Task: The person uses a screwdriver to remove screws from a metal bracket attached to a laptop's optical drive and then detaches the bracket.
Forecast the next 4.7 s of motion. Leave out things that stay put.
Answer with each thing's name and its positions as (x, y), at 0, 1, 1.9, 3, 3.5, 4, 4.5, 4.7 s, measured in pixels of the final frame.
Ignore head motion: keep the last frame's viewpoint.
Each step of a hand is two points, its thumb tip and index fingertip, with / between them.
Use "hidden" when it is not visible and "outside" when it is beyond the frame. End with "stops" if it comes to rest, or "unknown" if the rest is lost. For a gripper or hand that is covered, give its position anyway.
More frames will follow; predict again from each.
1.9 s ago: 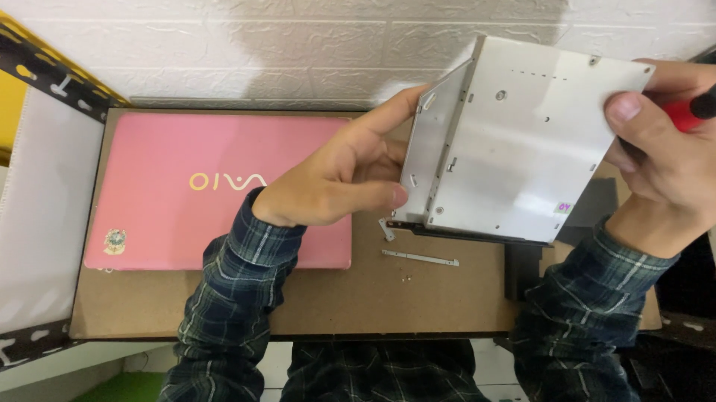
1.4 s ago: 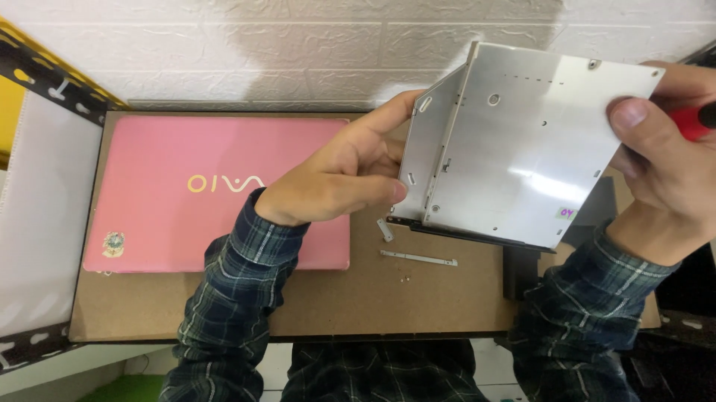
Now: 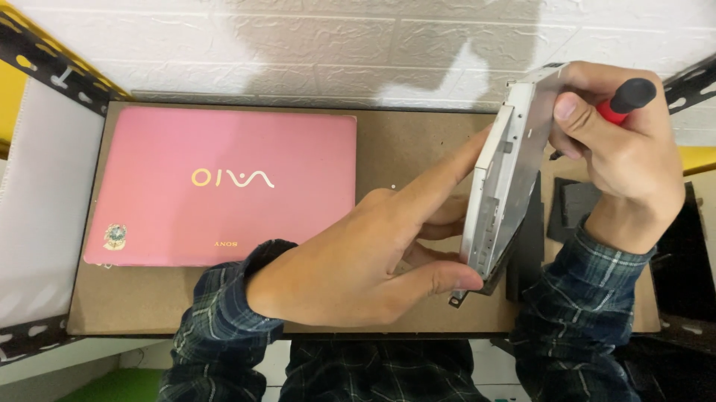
silver laptop optical drive: (506, 179) (538, 160) (487, 143) (477, 140) (445, 192) (456, 192) (439, 151) (415, 120)
red and black screwdriver: (615, 107) (649, 113) (609, 88) (583, 130) (654, 185) (626, 203) (633, 208) (623, 208)
dark gray sandpaper piece: (581, 203) (581, 203) (581, 203) (581, 203) (581, 203) (597, 207) (588, 206) (582, 205)
left hand: (488, 278)/(498, 121) (471, 263)/(525, 149) (446, 179)/(465, 97) (438, 152)/(438, 141) (433, 161)/(430, 151) (436, 160)/(442, 151) (420, 119)/(436, 118) (411, 109)/(418, 119)
right hand: (552, 93)/(539, 123) (579, 104)/(546, 89) (532, 118)/(512, 72) (511, 158)/(497, 113) (605, 182)/(610, 187) (576, 206)/(630, 200) (590, 206)/(615, 214) (581, 209)/(608, 210)

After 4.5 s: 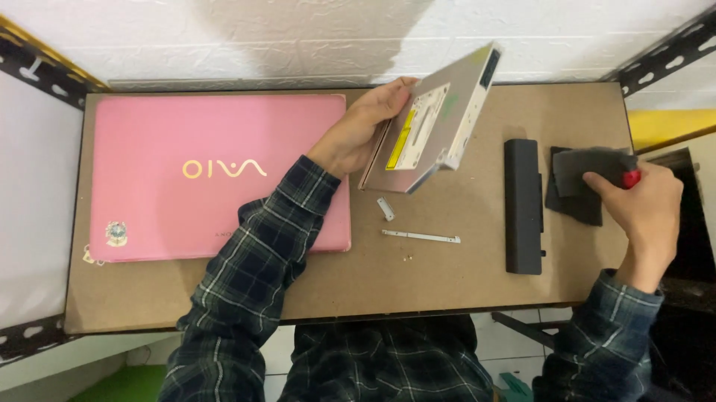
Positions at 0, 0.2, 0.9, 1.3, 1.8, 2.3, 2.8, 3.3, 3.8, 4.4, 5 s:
silver laptop optical drive: (431, 125) (404, 95) (452, 126) (452, 125) (420, 120) (466, 140) (482, 146) (485, 161) (471, 151) (445, 182) (444, 178)
red and black screwdriver: (630, 174) (620, 176) (503, 202) (493, 194) (542, 202) (526, 202) (539, 209) (532, 213) (558, 200) (536, 148) (467, 136)
dark gray sandpaper piece: (586, 171) (580, 170) (524, 168) (516, 163) (520, 169) (520, 177) (504, 216) (503, 217) (558, 174) (504, 168) (432, 105)
left hand: (409, 92)/(425, 91) (399, 83)/(407, 94) (404, 106)/(415, 117) (408, 112)/(421, 124) (420, 131)/(439, 137) (415, 105)/(423, 115) (446, 108)/(445, 72) (451, 148)/(452, 134) (437, 134)/(442, 101) (419, 158)/(416, 140) (403, 109)/(423, 90)
right hand: (586, 175)/(612, 182) (578, 179)/(605, 178) (470, 165)/(468, 172) (470, 164)/(472, 160) (505, 181)/(513, 202) (489, 178)/(492, 198) (501, 195)/(511, 157) (499, 201)/(507, 170) (524, 166)/(554, 171) (484, 158)/(493, 153) (432, 163)/(438, 121)

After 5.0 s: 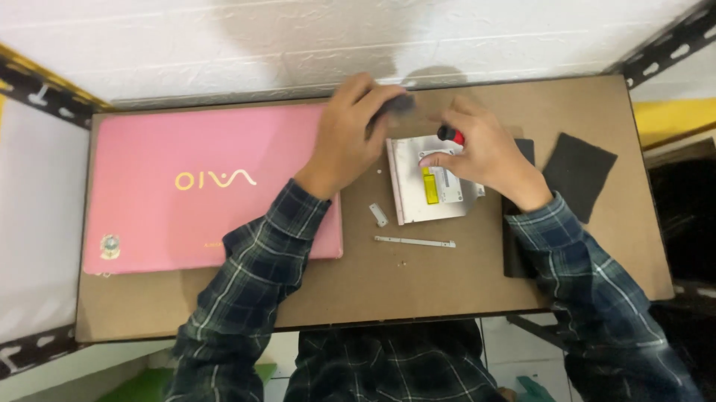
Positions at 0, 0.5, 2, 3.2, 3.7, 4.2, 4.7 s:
red and black screwdriver: (454, 135) (451, 153) stops
dark gray sandpaper piece: (394, 108) (399, 133) (408, 137) (403, 141) (392, 140) (395, 151) (404, 187)
left hand: (385, 111)/(402, 91) (402, 143)/(400, 146) (406, 136)/(410, 138) (393, 149)/(404, 145) (404, 154)/(403, 154) (410, 174)/(408, 177) (408, 206)/(408, 210)
right hand: (419, 164)/(425, 121) (428, 171)/(429, 147) (428, 170)/(431, 151) (429, 173)/(430, 145) stops

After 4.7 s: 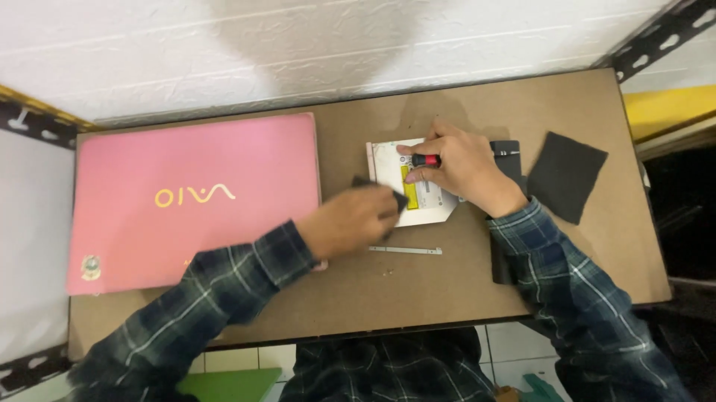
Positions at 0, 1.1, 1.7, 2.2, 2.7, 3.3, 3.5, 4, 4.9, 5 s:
silver laptop optical drive: (415, 183) (416, 189) (417, 188) (418, 189) (418, 191) (421, 191) (420, 191) (419, 192) (420, 179) (429, 193)
red and black screwdriver: (430, 160) (431, 163) (431, 162) (432, 162) (433, 160) (433, 158) (432, 156) (431, 157) (443, 151) (442, 150)
dark gray sandpaper piece: (384, 198) (373, 145) (370, 140) (372, 147) (388, 144) (375, 162) (370, 159) (377, 163) (412, 194) (401, 170)
left hand: (389, 217)/(389, 221) (373, 148)/(375, 148) (369, 136)/(385, 127) (384, 157)/(385, 159) (389, 149)/(389, 149) (393, 179)/(396, 176) (388, 174)/(391, 171) (390, 181)/(395, 182) (428, 211)/(435, 205) (420, 183)/(425, 179)
right hand: (407, 181)/(409, 154) (408, 186)/(410, 157) (408, 183)/(409, 157) (409, 182)/(411, 159) (409, 182)/(413, 141) (409, 181)/(412, 142) (409, 181)/(413, 142) (410, 182)/(413, 143) (442, 170)/(419, 143) (442, 173)/(419, 143)

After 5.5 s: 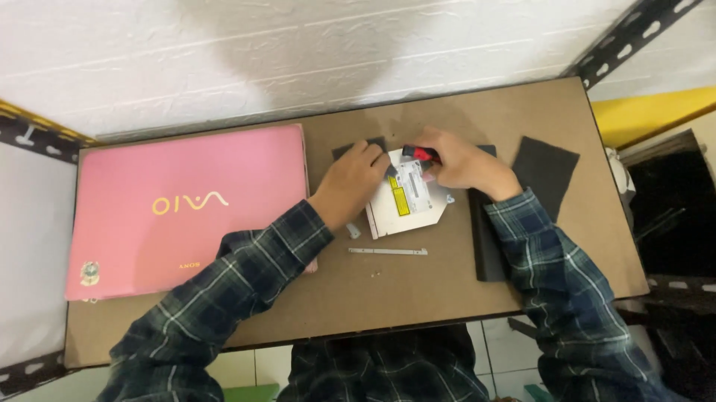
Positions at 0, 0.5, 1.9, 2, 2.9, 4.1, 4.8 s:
dark gray sandpaper piece: (364, 154) (359, 151) (376, 192) (379, 201) (376, 182) (375, 183) (366, 201)
left hand: (378, 164)/(384, 162) (373, 165)/(379, 160) (381, 220)/(381, 222) (380, 231)/(383, 230) (371, 208)/(384, 206) (370, 210)/(384, 206) (367, 223)/(375, 223)
right hand: (420, 178)/(408, 154) (423, 177)/(413, 142) (424, 177)/(418, 137) (425, 179)/(419, 138) (421, 180)/(414, 142) stops

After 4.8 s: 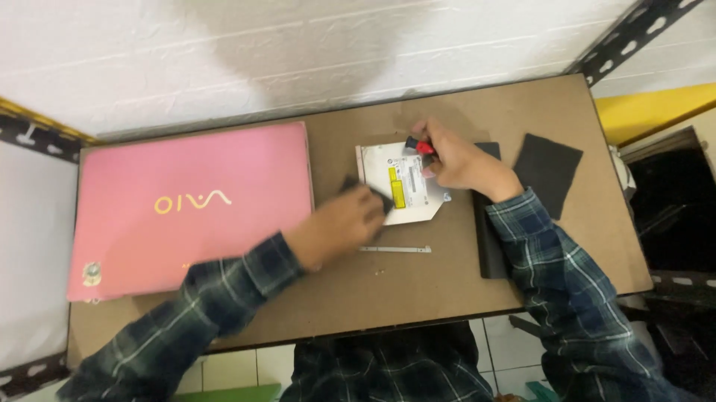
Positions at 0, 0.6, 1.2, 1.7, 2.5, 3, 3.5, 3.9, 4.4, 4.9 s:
silver laptop optical drive: (403, 183) (403, 185) (409, 188) (407, 193) (404, 187) (405, 189) (404, 189) (409, 196) (413, 196) (395, 65)
red and black screwdriver: (423, 146) (424, 148) (428, 145) (424, 147) (426, 147) (426, 149) (426, 149) (425, 154) (457, 132) (629, 54)
dark gray sandpaper piece: (370, 199) (357, 156) (369, 152) (380, 148) (344, 122) (328, 120) (336, 123) (336, 123) (336, 123) hidden
left hand: (371, 221)/(379, 221) (368, 170)/(373, 169) (377, 178)/(383, 173) (398, 163)/(405, 158) (325, 140)/(349, 116) (358, 144)/(366, 131) (382, 185)/(370, 152) (388, 200)/(373, 163) (395, 173)/(385, 167) (323, 146)/(302, 137)
right hand: (423, 172)/(419, 140) (425, 176)/(416, 137) (426, 173)/(419, 140) (424, 173)/(414, 138) (426, 174)/(421, 144) (425, 178)/(417, 146) (421, 176)/(417, 153) (425, 179)/(412, 150) (434, 163)/(424, 125) (674, 58)/outside

